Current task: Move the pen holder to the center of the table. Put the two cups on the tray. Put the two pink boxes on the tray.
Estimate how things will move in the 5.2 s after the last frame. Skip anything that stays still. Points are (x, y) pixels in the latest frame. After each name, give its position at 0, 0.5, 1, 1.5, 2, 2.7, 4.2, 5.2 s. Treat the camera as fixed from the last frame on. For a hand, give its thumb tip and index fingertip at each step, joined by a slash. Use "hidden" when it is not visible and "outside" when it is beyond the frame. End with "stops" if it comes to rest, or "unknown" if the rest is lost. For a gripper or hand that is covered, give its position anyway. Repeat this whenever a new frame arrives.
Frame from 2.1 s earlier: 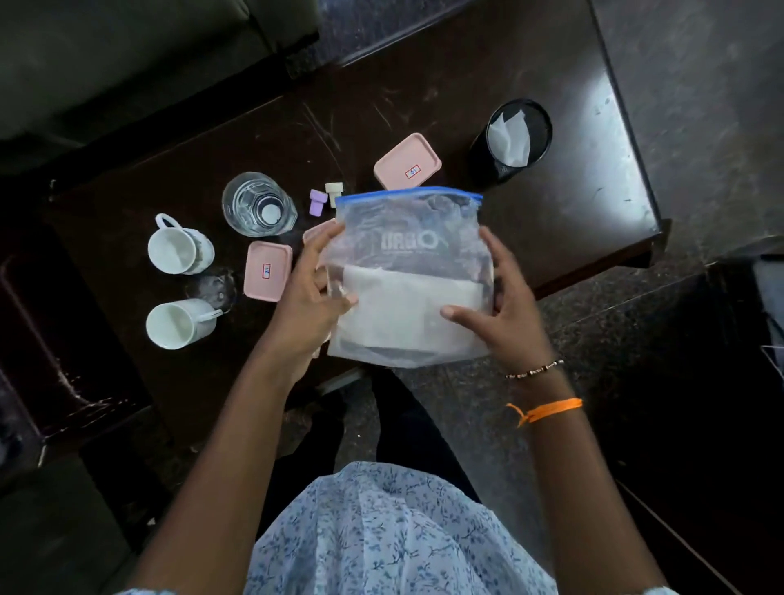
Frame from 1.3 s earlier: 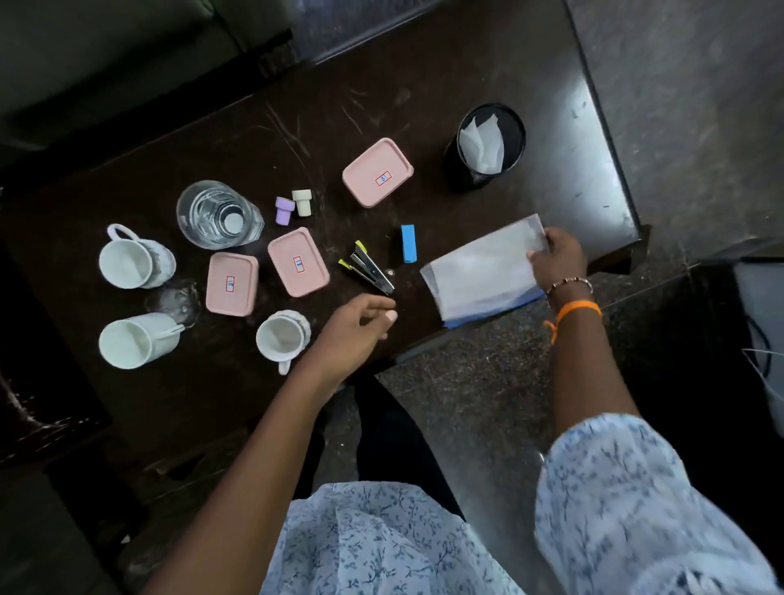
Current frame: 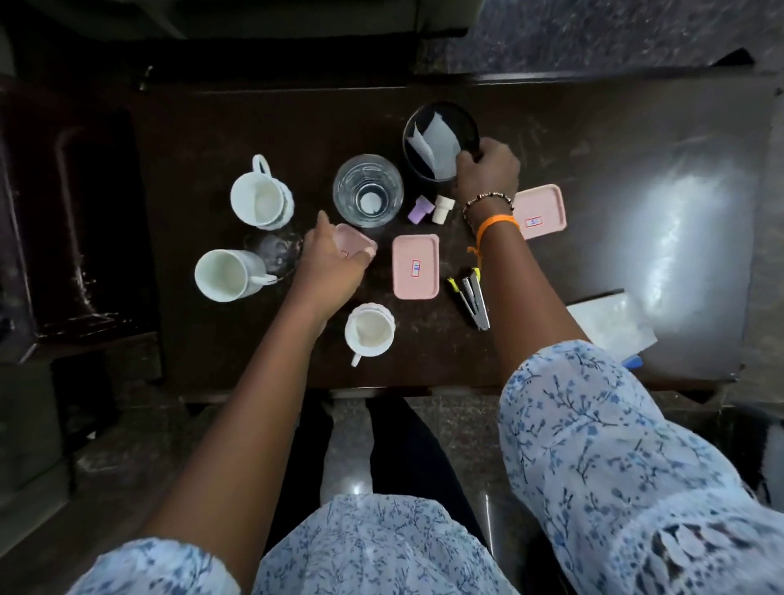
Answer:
black mesh pen holder: (440, 145) (441, 186) stops
plain white mug: (230, 275) (230, 275) (230, 275) (230, 275) (230, 271) outside outside outside
white patterned cup: (370, 330) (370, 330) (370, 330) (370, 330) (355, 332) outside outside outside
pink lidded box: (353, 243) (356, 244) (343, 257) (342, 258) (342, 258) (342, 258) (342, 258) (324, 283)
pink lidded box: (415, 266) (415, 266) (415, 266) (415, 266) (415, 266) (415, 266) (415, 266) (379, 292)
left hand: (369, 243)/(318, 205) (378, 248)/(333, 197) (353, 286)/(338, 253) (282, 342)/(294, 340) (222, 293)/(237, 293) outside (178, 326)/(192, 331) (297, 307)/(298, 304)
right hand: (467, 155)/(466, 159) (469, 193)/(469, 198) (474, 224)/(476, 223) (379, 340)/(394, 333) (365, 341)/(373, 336) outside (291, 315)/(298, 312) (393, 318)/(398, 313)

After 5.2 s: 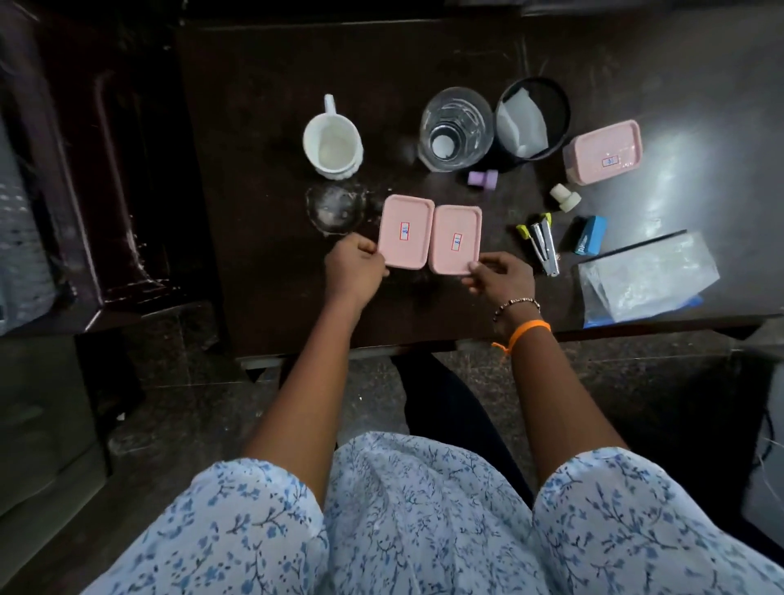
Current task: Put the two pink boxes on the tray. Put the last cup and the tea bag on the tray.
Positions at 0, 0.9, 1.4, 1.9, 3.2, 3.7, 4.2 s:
white patterned cup: (332, 145) (332, 145) (332, 145) (332, 145) (379, 183) (446, 235) (352, 248)
pink lidded box: (405, 231) outside outside hidden hidden hidden hidden
pink lidded box: (456, 239) outside outside outside hidden hidden outside
black and yellow tea sachets: (540, 244) (540, 244) (540, 244) (540, 244) (540, 244) (529, 232) (420, 240)
left hand: (375, 258)/(382, 253) outside outside outside (362, 198)/(372, 214) (427, 249)/(435, 267) (336, 272)/(344, 288)
right hand: (471, 266)/(472, 262) outside outside outside (471, 243)/(457, 234) (531, 256)/(553, 234) (411, 261)/(425, 247)

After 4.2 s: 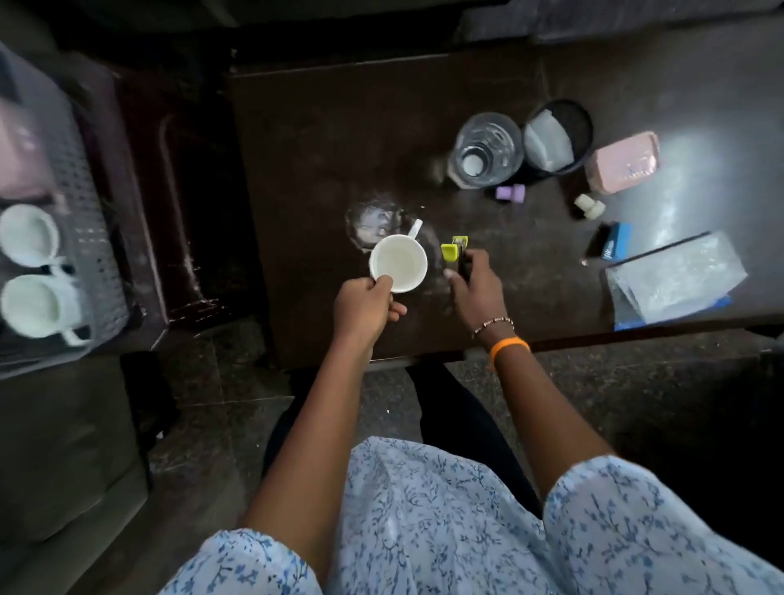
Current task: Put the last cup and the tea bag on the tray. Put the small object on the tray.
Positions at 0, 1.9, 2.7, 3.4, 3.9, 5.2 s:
white patterned cup: (398, 263) outside outside stops
black and yellow tea sachets: (456, 253) (7, 86) outside (3, 91) stops
small blue stapler: (616, 240) (616, 240) (616, 240) (616, 240) (616, 240) (527, 268)
small purple bottle: (511, 193) (511, 193) (511, 193) (511, 193) (511, 193) (473, 265)
left hand: (383, 285)/(393, 299) outside outside (231, 229)/(252, 223) (495, 268)/(509, 264) (482, 268)/(483, 265)
right hand: (448, 273)/(461, 259) outside outside (281, 229)/(265, 223) (557, 274)/(546, 265) (519, 274)/(529, 260)

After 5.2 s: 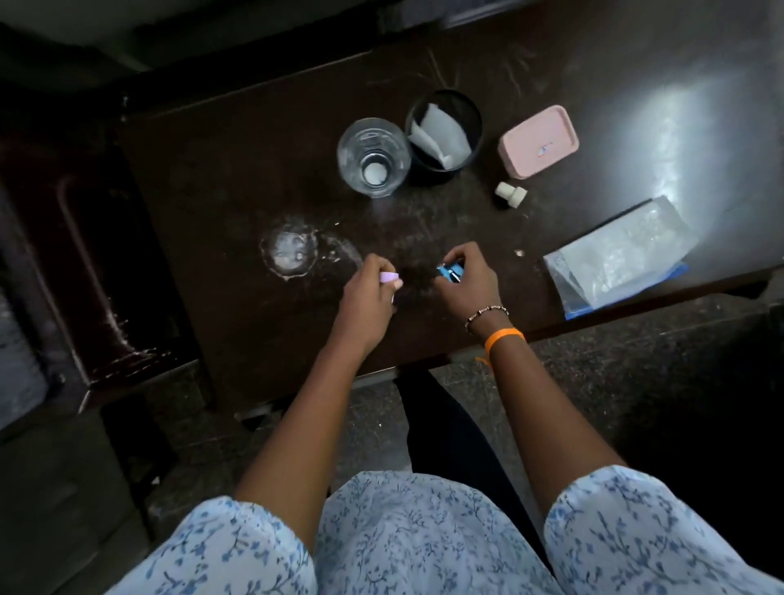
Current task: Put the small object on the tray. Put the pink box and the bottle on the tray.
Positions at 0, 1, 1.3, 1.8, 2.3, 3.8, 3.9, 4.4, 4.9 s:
pink lidded box: (539, 142) (539, 142) (539, 142) (539, 142) (539, 142) (540, 145) (537, 165) (326, 262) outside
small blue stapler: (451, 271) outside outside outside stops
small purple bottle: (388, 277) hidden hidden hidden hidden hidden hidden hidden outside
small cream bottle: (511, 194) (511, 194) (511, 194) (511, 194) (511, 194) (527, 259) (529, 265) (417, 278) (35, 298)
left hand: (394, 280)/(395, 277) outside outside outside (123, 267)/(138, 260) (511, 170)/(506, 173) (505, 186)/(509, 190) (321, 296)/(308, 307) outside
right hand: (439, 280)/(446, 263) outside outside outside (179, 247)/(169, 235) (526, 268)/(514, 249) (526, 274)/(515, 255) (414, 271)/(413, 263) (53, 292)/(44, 287)

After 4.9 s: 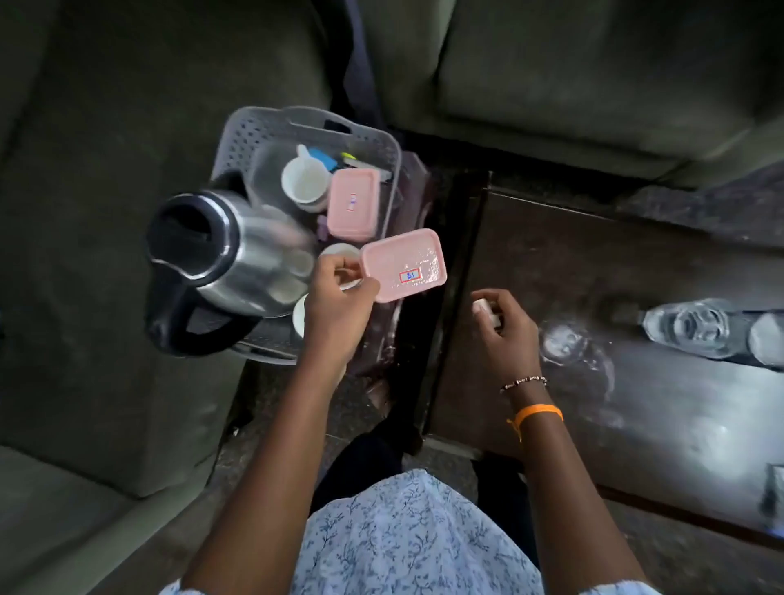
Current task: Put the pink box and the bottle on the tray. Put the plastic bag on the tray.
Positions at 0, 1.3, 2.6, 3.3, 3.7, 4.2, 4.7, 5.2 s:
clear zip bag with tissues: outside outside outside outside outside (769, 449) (557, 372) (454, 236)
pink lidded box: (403, 265) (261, 171) (271, 167) stops
small cream bottle: (488, 313) (398, 238) (371, 157) stops
left hand: (376, 282)/(366, 266) (239, 135)/(255, 139) (536, 298)/(558, 302) outside (774, 490)/(767, 495) (735, 459)/(704, 436) (583, 400)/(575, 374) (410, 325)/(405, 301)
right hand: (476, 307)/(471, 300) (395, 248)/(392, 225) (584, 320)/(579, 311) outside outside (745, 477)/(732, 460) (613, 437)/(620, 428) (491, 291)/(501, 285)

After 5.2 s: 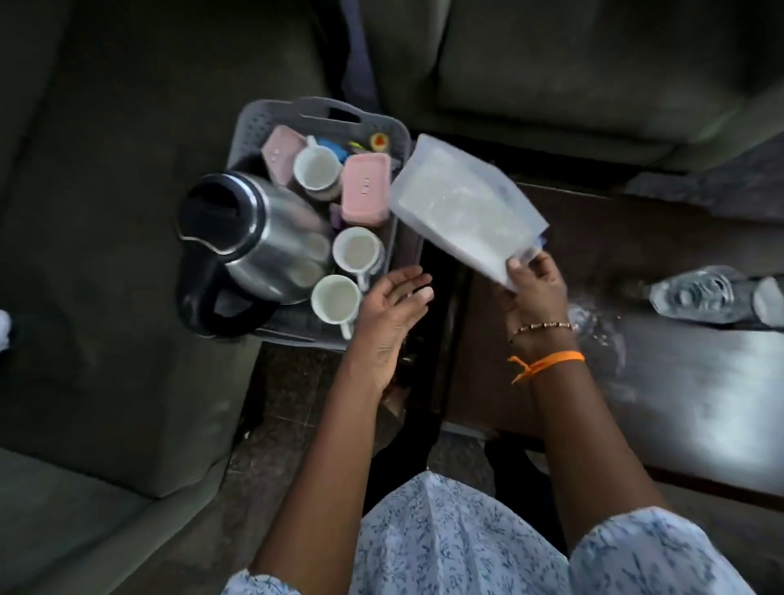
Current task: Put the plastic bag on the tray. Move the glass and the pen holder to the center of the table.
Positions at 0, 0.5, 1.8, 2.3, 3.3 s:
clear zip bag with tissues: (468, 209) (297, 145) hidden hidden hidden
clear drinking glass: (696, 296) (696, 296) (696, 296) (718, 296) hidden
left hand: (431, 294)/(425, 270) (357, 277)/(350, 262) (730, 375)/(714, 359) (728, 343)/(676, 293) unknown
right hand: (505, 261)/(516, 252) (350, 150)/(349, 147) (780, 374)/(774, 364) (759, 335)/outside unknown

